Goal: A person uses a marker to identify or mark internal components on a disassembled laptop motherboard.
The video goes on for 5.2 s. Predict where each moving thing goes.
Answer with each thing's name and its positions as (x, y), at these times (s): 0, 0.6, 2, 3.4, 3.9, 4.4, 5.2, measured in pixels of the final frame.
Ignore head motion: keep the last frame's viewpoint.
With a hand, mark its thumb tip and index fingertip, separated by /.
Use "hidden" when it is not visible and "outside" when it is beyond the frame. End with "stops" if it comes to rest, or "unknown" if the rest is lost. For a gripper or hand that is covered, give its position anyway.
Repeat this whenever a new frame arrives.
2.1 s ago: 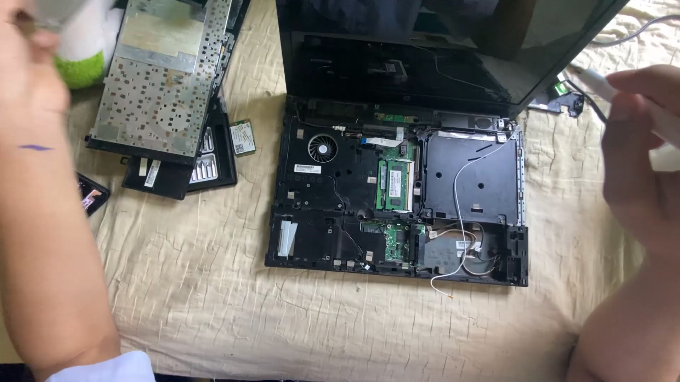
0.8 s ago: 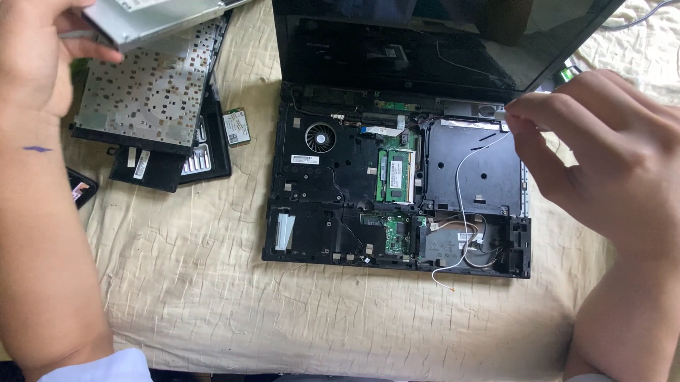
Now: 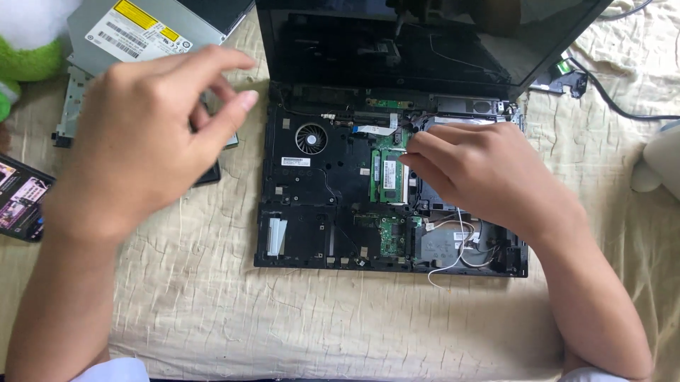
white marker pen: (406, 152) (406, 150) (432, 121) (432, 150) stops
left hand: (239, 93)/(250, 59) (379, 236)/(392, 190) (380, 232)/(388, 189) (370, 222)/(388, 183) stops
right hand: (408, 150)/(425, 157) (402, 150)/(418, 148) (426, 99)/(425, 123) (406, 148)/(413, 152) stops

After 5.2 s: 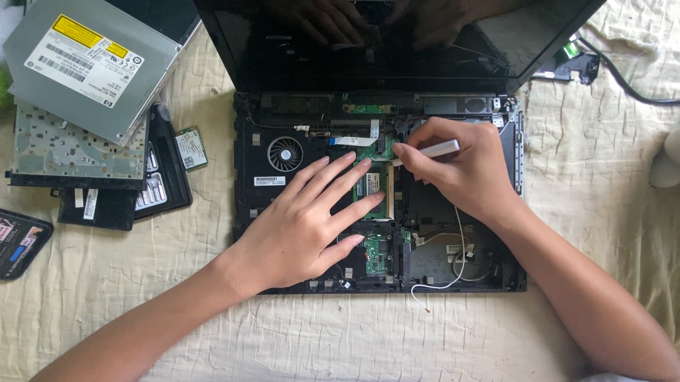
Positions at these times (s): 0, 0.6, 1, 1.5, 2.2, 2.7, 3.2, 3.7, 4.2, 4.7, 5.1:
right hand: (398, 152)/(405, 155) (398, 153)/(405, 156) (397, 154)/(404, 157) (398, 154)/(405, 157) (397, 157)/(404, 158) (399, 155)/(406, 160) (394, 164)/(401, 165) (396, 162)/(403, 165) (396, 161)/(405, 163) (396, 161)/(404, 164) (396, 167)/(402, 168)

